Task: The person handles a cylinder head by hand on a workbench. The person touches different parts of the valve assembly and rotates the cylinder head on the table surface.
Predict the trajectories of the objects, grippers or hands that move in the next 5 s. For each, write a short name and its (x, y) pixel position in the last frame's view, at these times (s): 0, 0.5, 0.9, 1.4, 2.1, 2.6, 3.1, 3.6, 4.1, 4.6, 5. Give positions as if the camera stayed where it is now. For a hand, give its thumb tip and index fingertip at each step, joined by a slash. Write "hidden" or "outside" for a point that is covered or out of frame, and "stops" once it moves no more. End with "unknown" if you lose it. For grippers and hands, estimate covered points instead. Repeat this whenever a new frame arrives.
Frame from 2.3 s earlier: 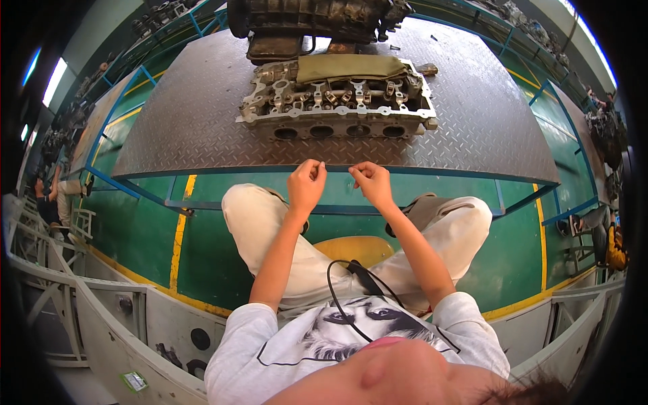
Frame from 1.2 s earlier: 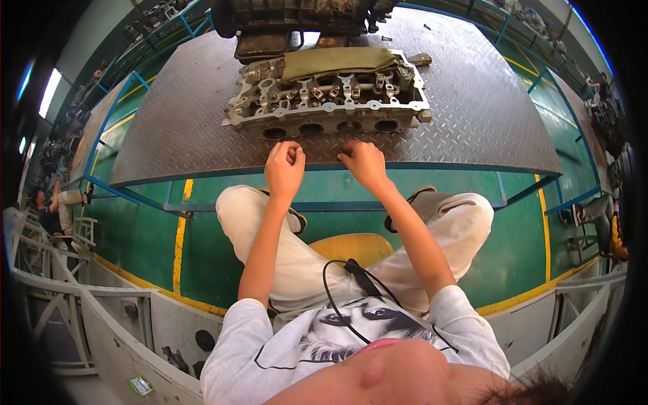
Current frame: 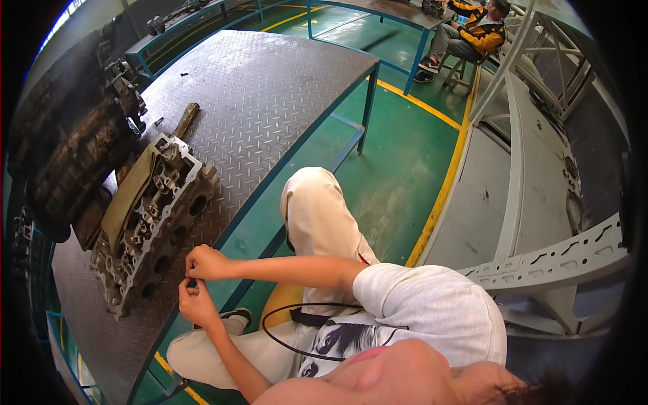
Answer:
left hand: (198, 278)/(190, 280) (189, 278)/(186, 278) (189, 281)/(188, 281) (188, 281)/(184, 280) (190, 287)/(188, 288) (197, 278)/(196, 280) (205, 277)/(205, 281) (212, 282)/(213, 287) (225, 289)/(224, 292) (238, 298)/(235, 297) (241, 289)/(237, 288)
right hand: (190, 274)/(192, 271) (187, 278)/(190, 275) (186, 279)/(189, 277) (185, 281)/(188, 278) (184, 274)/(186, 265) (195, 225)/(198, 211) (192, 232)/(199, 228) (196, 236)/(201, 232) (199, 241)/(204, 237) (203, 240)/(209, 237) (211, 234)/(214, 231)

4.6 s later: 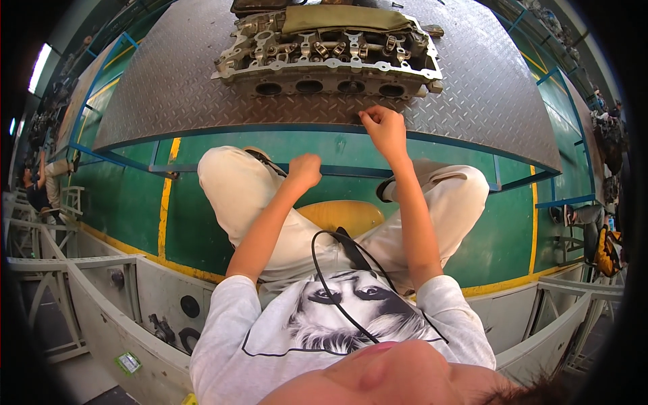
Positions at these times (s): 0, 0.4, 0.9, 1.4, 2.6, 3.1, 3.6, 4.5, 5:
left hand: (315, 174)/(313, 171) (324, 172)/(323, 167) (314, 169)/(310, 171) (323, 163)/(317, 165) (306, 179)/(305, 180) (303, 182)/(303, 183) (304, 186)/(304, 188) (305, 191)/(303, 192) unknown
right hand: (364, 114)/(368, 117) (373, 118)/(375, 119) (366, 127)/(368, 129) (377, 138)/(379, 140) (403, 135)/(401, 137) (403, 137)/(402, 138) unknown

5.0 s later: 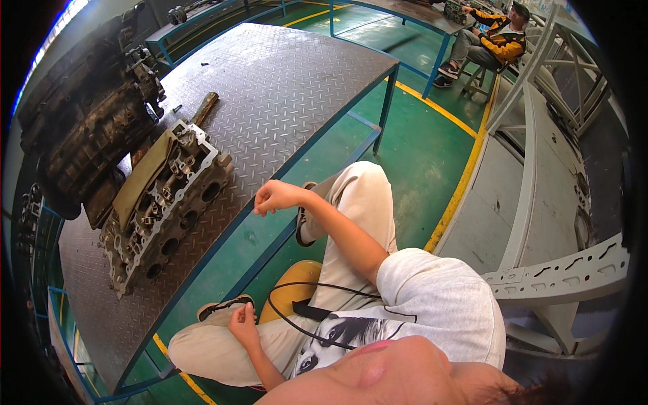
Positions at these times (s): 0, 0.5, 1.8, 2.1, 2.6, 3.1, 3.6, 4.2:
right hand: (259, 211)/(261, 212) (258, 214)/(262, 213) (262, 222)/(265, 220) (261, 221)/(265, 222) (266, 226)/(268, 226) (269, 225)/(274, 227) (266, 239)/(270, 237) (264, 236)/(267, 237)

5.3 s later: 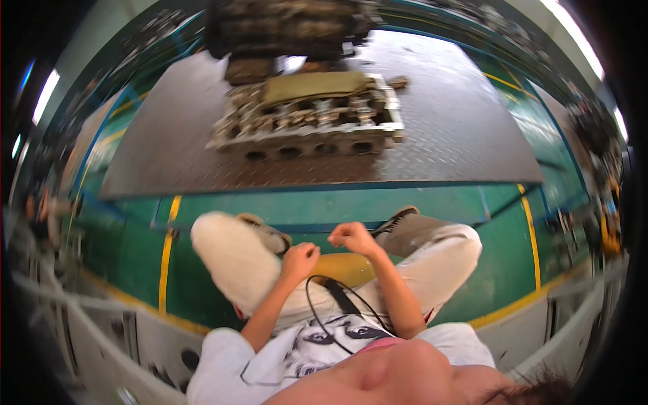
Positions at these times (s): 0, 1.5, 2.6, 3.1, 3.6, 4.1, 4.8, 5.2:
left hand: (317, 248)/(312, 253) (226, 223)/(235, 231) (207, 225)/(213, 226) (212, 172)/(217, 178) (210, 163)/(217, 166) (206, 156)/(212, 157) (206, 157)/(211, 158) (207, 161)/(214, 164)
right hand: (332, 238)/(333, 239) (366, 214)/(367, 217) (419, 168)/(418, 174) (412, 148)/(413, 153) (406, 125)/(402, 127) (402, 121)/(398, 124) (400, 126)/(399, 127) (404, 127)/(404, 128)

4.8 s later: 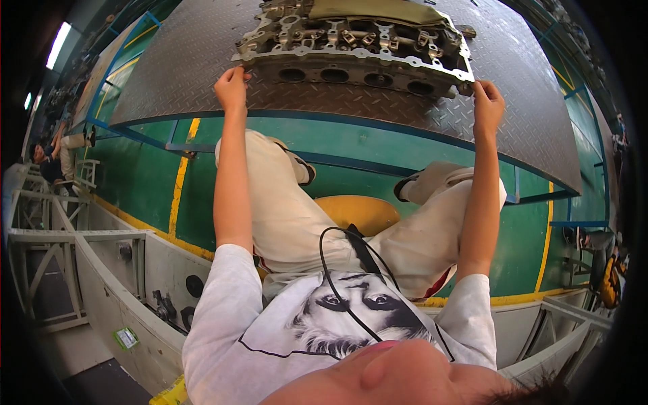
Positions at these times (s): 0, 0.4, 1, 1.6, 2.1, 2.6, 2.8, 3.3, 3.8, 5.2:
left hand: (240, 67)/(246, 69) (240, 71)/(248, 75) (242, 78)/(248, 84) (235, 84)/(240, 91) (228, 82)/(234, 86) (236, 82)/(242, 86) (240, 76)/(247, 80) (231, 74)/(237, 76) (224, 74)/(229, 81) (220, 118)/(224, 127)
right hand: (475, 83)/(472, 84) (477, 85)/(475, 87) (465, 100)/(463, 103) (470, 107)/(468, 113) (475, 111)/(475, 117) (468, 108)/(468, 114) (466, 99)/(466, 108) (475, 97)/(474, 106) (477, 108)/(473, 109) (474, 147)/(472, 152)

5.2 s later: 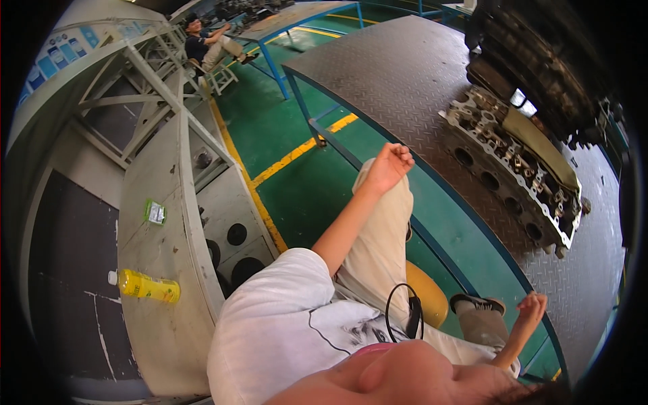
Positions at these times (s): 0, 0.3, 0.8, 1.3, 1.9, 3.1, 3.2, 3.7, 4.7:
left hand: (396, 144)/(394, 151) (402, 145)/(403, 150) (421, 152)/(427, 158) (421, 152)/(424, 153) (416, 151)/(419, 152) (420, 149)/(418, 158) (420, 150)/(419, 159) (425, 156)/(423, 165) (507, 297)/(537, 263)
right hand: (536, 297)/(533, 299) (550, 294)/(546, 294) (550, 298)/(546, 297) (549, 304)/(541, 305) (545, 304)/(539, 305) (551, 307)/(547, 307) (553, 308)/(548, 308) unknown

